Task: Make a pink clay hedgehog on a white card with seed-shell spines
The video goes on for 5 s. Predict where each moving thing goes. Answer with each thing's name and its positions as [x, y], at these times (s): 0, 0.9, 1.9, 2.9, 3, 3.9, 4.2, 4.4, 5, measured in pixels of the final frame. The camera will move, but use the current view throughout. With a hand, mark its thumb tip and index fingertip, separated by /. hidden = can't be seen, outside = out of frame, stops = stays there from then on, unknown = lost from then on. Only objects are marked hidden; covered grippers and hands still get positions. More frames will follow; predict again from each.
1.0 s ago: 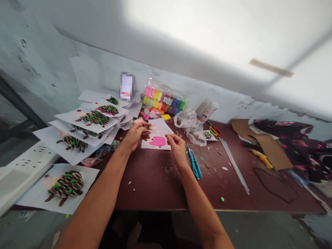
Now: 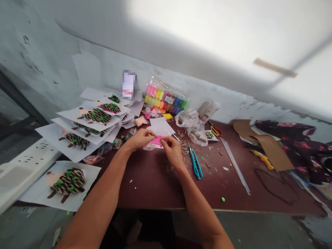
small clear bag of brown clay: [148, 145] [147, 144] [145, 148] [143, 151] stops
left hand: [158, 139]/[156, 140] [161, 138]/[157, 138] [154, 143]/[153, 145] [145, 145]/[149, 147] stops
right hand: [161, 140]/[159, 141] [161, 139]/[161, 135] [158, 143]/[156, 145] [156, 144]/[154, 144] [159, 145]/[154, 143] [159, 147]/[153, 145] [157, 149]/[153, 148] [156, 150]/[154, 148] [158, 148]/[153, 145]

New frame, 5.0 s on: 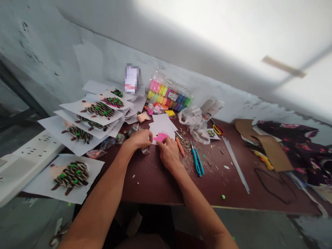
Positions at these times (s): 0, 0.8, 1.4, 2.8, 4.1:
small clear bag of brown clay: [145, 149] [150, 142] [149, 151] [155, 137] [148, 118]
left hand: [147, 143]/[151, 143] [155, 132]/[153, 137] [156, 144]/[158, 148] [159, 128]/[162, 131] [144, 115]/[142, 114]
right hand: [161, 145]/[155, 141] [174, 136]/[171, 138] [168, 148]/[162, 145] [168, 140]/[164, 142] [166, 135]/[161, 134]

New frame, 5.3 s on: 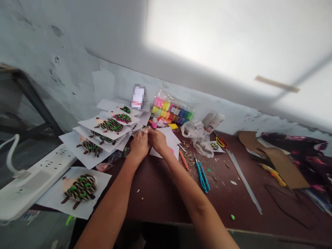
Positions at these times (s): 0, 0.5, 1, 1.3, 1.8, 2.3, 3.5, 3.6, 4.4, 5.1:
small bag of black clay: hidden [149, 134] [161, 144] [164, 144] [163, 143] stops
left hand: [142, 141]/[146, 134] [152, 137]/[154, 132] [167, 145]/[164, 143] [169, 145]/[167, 141] [167, 146]/[164, 142] [167, 149]/[165, 144] [166, 150]/[164, 147] [167, 150]/[165, 147] [165, 151]/[166, 143] [163, 150]/[165, 143]
right hand: [149, 134]/[147, 135] [155, 135]/[152, 137] [170, 142]/[169, 148] [171, 144]/[172, 148] [169, 149]/[169, 149] [167, 150]/[168, 152] [167, 148]/[168, 153] [167, 148]/[168, 153] [169, 149]/[171, 149] [167, 150]/[165, 150]

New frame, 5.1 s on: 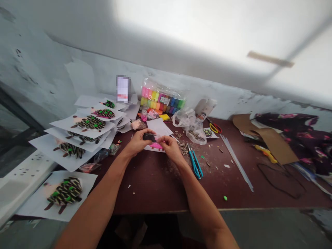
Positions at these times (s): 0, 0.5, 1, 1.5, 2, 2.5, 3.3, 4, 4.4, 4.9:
small bag of black clay: [149, 138] [148, 138] [148, 136] [148, 138] [142, 133] [137, 135] [128, 138] stops
tiny piece of black clay: hidden hidden hidden hidden [165, 137] [162, 137] [158, 138] stops
left hand: [154, 142]/[155, 135] [155, 142]/[153, 135] [157, 140]/[152, 135] [156, 143]/[152, 136] [151, 137]/[148, 132] [134, 133]/[138, 127] [161, 138]/[159, 140] [159, 134]/[163, 143] [155, 128]/[163, 142] [160, 135]/[162, 141]
right hand: [158, 142]/[156, 142] [156, 142]/[154, 139] [155, 140]/[153, 142] [156, 142]/[154, 143] [164, 137]/[162, 136] [162, 137]/[160, 136] [156, 138]/[159, 138] [157, 138]/[161, 135] [159, 137]/[164, 134] [160, 136]/[163, 140]

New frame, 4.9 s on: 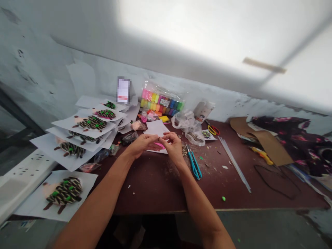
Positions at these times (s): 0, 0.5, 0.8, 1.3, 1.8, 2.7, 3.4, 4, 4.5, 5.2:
tiny piece of black clay: [159, 138] [158, 137] [158, 138] [170, 145] [166, 147] [166, 147] [166, 147] [166, 146] hidden hidden
left hand: [161, 136]/[162, 142] [159, 134]/[158, 137] [162, 137]/[161, 141] [161, 150]/[164, 151] [158, 152]/[159, 154] [156, 151]/[157, 153] stops
right hand: [160, 137]/[163, 141] [158, 139]/[159, 138] [158, 140]/[158, 141] [171, 146]/[170, 146] [167, 148]/[165, 149] [167, 148]/[165, 148] [169, 150]/[165, 149] stops

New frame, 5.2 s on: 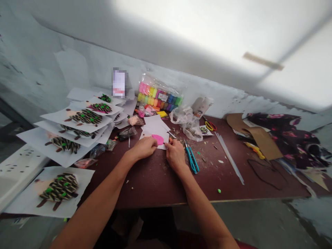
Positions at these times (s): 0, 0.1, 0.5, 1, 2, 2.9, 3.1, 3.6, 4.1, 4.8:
left hand: [153, 147]/[156, 148] [153, 147]/[156, 148] [153, 145]/[156, 147] [142, 132]/[145, 132] [140, 130]/[143, 130] [138, 142]/[145, 142] [139, 143]/[145, 142] [139, 143]/[145, 144] [139, 143]/[145, 144] [146, 137]/[151, 138]
right hand: [167, 146]/[164, 145] [167, 147]/[163, 146] [168, 147]/[162, 144] [168, 146]/[163, 145] [173, 139]/[170, 140] [174, 140]/[174, 142] [178, 141]/[177, 142] [175, 143]/[175, 145] [172, 137]/[171, 138] [174, 132]/[172, 133]

